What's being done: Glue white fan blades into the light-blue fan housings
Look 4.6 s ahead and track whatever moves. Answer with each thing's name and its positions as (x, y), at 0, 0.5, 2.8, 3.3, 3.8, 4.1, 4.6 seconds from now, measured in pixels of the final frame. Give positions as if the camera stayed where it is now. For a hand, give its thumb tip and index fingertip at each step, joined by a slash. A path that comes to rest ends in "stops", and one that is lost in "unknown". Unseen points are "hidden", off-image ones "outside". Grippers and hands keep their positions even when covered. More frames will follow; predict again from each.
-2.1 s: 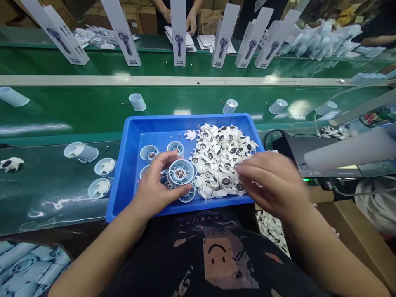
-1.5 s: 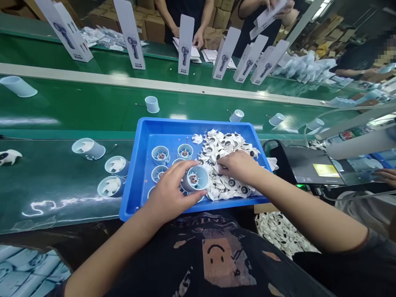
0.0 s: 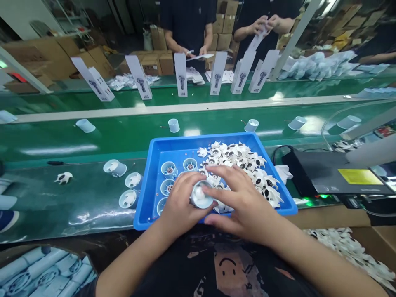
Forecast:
light-blue fan housing: (202, 195) (229, 183) (232, 118) (236, 124) stops
light-blue fan housing: (174, 125) (174, 125) (174, 125) (197, 127) (145, 135) (206, 194) (292, 225)
white glue bottle with green cap: (374, 152) (374, 152) (374, 152) (374, 152) outside outside hidden
white fan blade: (201, 194) (214, 185) hidden hidden hidden hidden hidden
left hand: (216, 200)/(208, 181) (219, 186)/(218, 169) (209, 129)/(210, 120) (197, 129)/(196, 124) (132, 130)/(136, 127) (199, 198)/(197, 171) (283, 232)/(273, 205)
right hand: (207, 221)/(205, 198) (220, 197)/(214, 183) unknown

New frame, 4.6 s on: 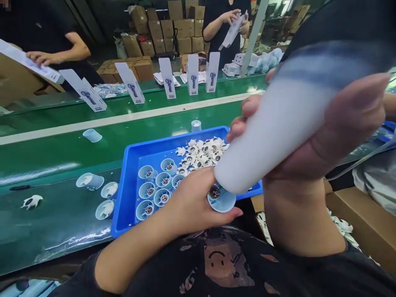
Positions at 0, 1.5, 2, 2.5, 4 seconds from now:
light-blue fan housing: (222, 196) hidden hidden hidden (178, 173)
white glue bottle with green cap: (288, 120) (313, 121) stops
white fan blade: hidden hidden hidden (214, 141) (177, 176)

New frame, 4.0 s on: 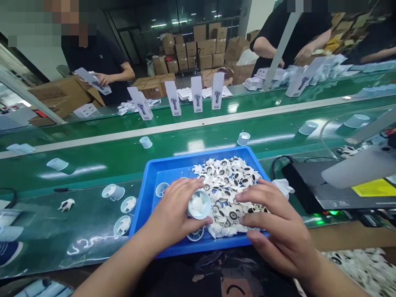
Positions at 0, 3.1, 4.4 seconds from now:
light-blue fan housing: (199, 205) (223, 152) (223, 152)
light-blue fan housing: (146, 143) (172, 208) (179, 234)
left hand: (210, 217)/(205, 186) (189, 211)/(181, 193) (202, 231)/(201, 214)
right hand: (244, 228)/(239, 225) (226, 206)/(217, 200) (196, 228)/(193, 225)

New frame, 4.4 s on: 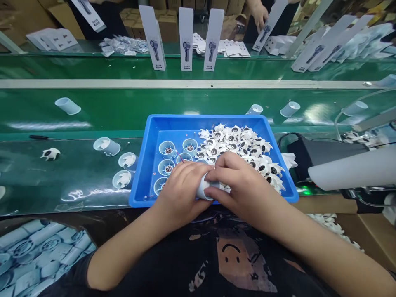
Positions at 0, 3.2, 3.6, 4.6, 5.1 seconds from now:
light-blue fan housing: (205, 186) (237, 105) stops
light-blue fan housing: (67, 106) (286, 200) (317, 211) (186, 156) (169, 163)
white glue bottle with green cap: (353, 168) outside outside (373, 157) (373, 157)
left hand: (215, 189)/(215, 173) (231, 211)/(244, 178) (290, 228)/(279, 196) (188, 163)/(179, 149) (188, 169)/(182, 152)

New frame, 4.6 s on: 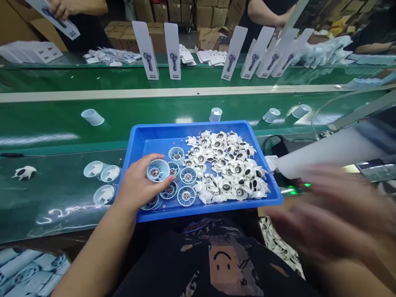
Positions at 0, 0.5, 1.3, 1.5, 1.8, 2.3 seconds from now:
light-blue fan housing: (158, 172) (159, 176) (175, 187) (183, 190) (179, 189) (181, 183)
white fan blade: hidden hidden (211, 173) (204, 179) (186, 187) (182, 184)
left hand: (172, 174)/(164, 159) (173, 180)/(167, 163) (182, 196)/(178, 174) (194, 206)/(189, 177) (191, 191)/(187, 175) (196, 191)/(182, 169)
right hand: (253, 191)/(247, 164) (223, 183)/(223, 177) (210, 176)/(203, 172) (205, 184)/(201, 173) (190, 190)/(180, 185) (194, 200)/(192, 191)

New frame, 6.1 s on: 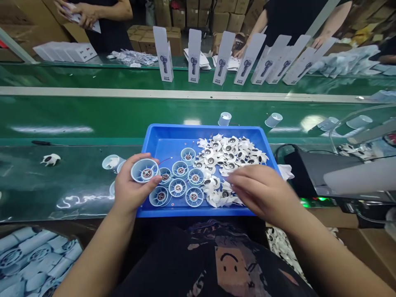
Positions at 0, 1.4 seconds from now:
light-blue fan housing: (144, 171) (188, 190)
left hand: (164, 175)/(149, 156) (201, 198)/(198, 177)
right hand: (229, 190)/(224, 183) (198, 191)/(193, 183)

